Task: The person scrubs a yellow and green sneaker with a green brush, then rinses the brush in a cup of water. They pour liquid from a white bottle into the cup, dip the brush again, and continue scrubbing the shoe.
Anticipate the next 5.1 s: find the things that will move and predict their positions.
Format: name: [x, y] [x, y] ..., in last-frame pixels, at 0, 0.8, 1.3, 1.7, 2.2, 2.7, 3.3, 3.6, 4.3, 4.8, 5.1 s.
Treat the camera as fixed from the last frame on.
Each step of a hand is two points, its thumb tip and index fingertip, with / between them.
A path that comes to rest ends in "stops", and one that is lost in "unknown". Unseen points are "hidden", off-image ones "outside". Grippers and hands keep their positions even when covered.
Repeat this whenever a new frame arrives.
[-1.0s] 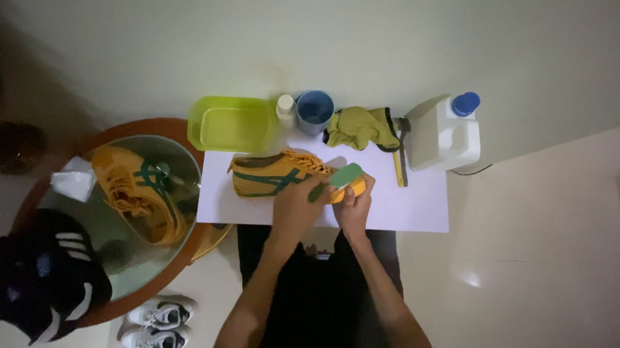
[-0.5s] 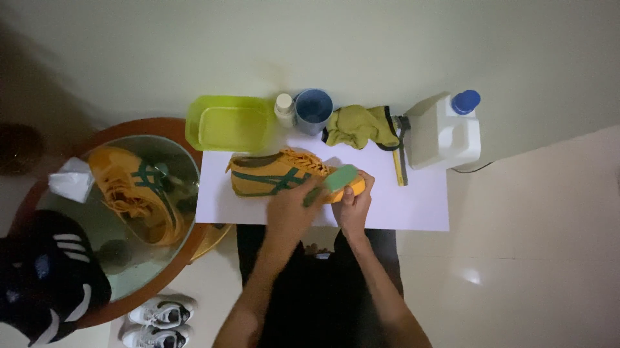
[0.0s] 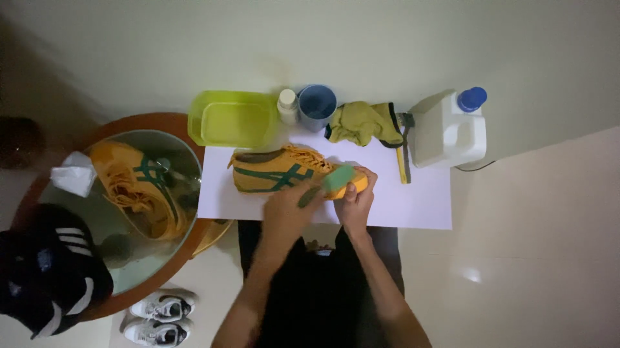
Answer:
yellow and green sneaker: [295, 172] [297, 173] [295, 172] [296, 175] [294, 174] [294, 173] [293, 174] [293, 174] [294, 174] [311, 174] [314, 176]
green brush: [329, 184] [327, 186] [324, 180] [324, 192] [316, 194] [311, 194] [322, 190] [329, 186] [317, 195] [295, 167] [305, 163]
left hand: [323, 189]/[319, 190] [319, 193]/[316, 186] [317, 187]/[316, 176] [314, 200]/[312, 192] [311, 198]/[306, 194] [303, 202]/[300, 194] [315, 196]/[311, 193] [317, 196]/[316, 191] [309, 202]/[307, 200] [285, 183]/[274, 184] [294, 182]/[286, 186]
right hand: [354, 182]/[358, 170] [354, 184]/[357, 173] [334, 190]/[354, 167] [332, 190]/[350, 175] [335, 188]/[355, 174] [327, 188]/[355, 175] [332, 190]/[354, 178] [333, 189]/[354, 176] [331, 189]/[355, 175] [344, 198]/[369, 172] [348, 207]/[363, 166]

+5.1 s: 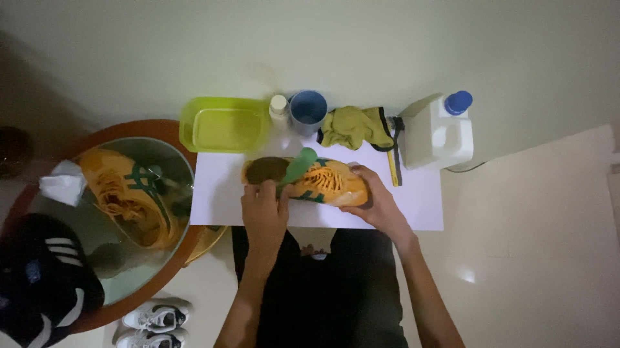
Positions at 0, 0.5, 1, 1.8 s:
green brush: [296, 168] [319, 168] [245, 133] [244, 142]
left hand: [285, 187]/[278, 191] [296, 181]/[297, 179] [234, 163]/[247, 163] [235, 143]/[240, 151]
right hand: [340, 210]/[354, 170] [343, 203]/[359, 164] [342, 202]/[360, 170] [261, 170]/[257, 148]

